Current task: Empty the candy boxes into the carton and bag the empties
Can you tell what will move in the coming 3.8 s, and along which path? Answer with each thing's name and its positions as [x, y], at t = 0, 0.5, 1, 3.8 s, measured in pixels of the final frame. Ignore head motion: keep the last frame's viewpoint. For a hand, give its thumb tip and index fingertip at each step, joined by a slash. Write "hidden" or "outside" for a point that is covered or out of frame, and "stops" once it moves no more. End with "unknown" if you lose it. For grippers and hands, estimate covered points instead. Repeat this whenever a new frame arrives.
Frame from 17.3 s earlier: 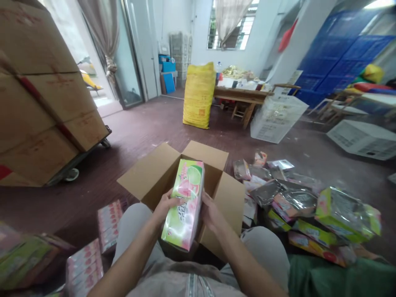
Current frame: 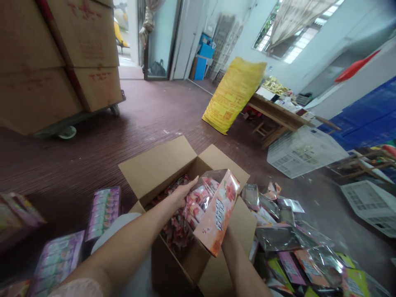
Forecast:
orange peach candy box: [212, 208] [216, 189] [219, 187] hidden
purple passion fruit candy box: [104, 212] [104, 212] [104, 212] [174, 183]
left hand: [200, 175]/[203, 183] [197, 171]/[202, 179] [188, 161]/[194, 168] [160, 192]/[168, 170]

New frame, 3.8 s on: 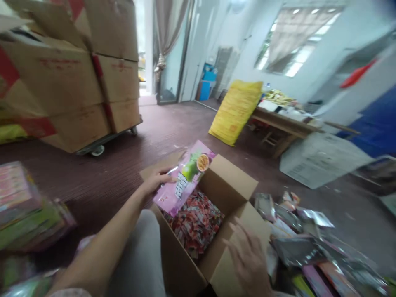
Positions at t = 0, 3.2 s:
purple passion fruit candy box: [184, 177] [224, 194]
left hand: [175, 182]/[179, 170] [195, 165]/[204, 170]
right hand: [232, 244]/[231, 228] [244, 198]/[243, 191]

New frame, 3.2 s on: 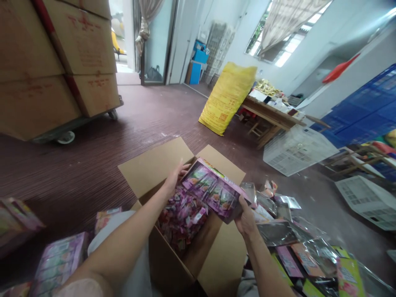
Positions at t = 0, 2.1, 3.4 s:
purple passion fruit candy box: [60, 261] [60, 261] [68, 269]
left hand: [184, 159]/[194, 164] [167, 156]/[169, 161] [97, 252]/[74, 246]

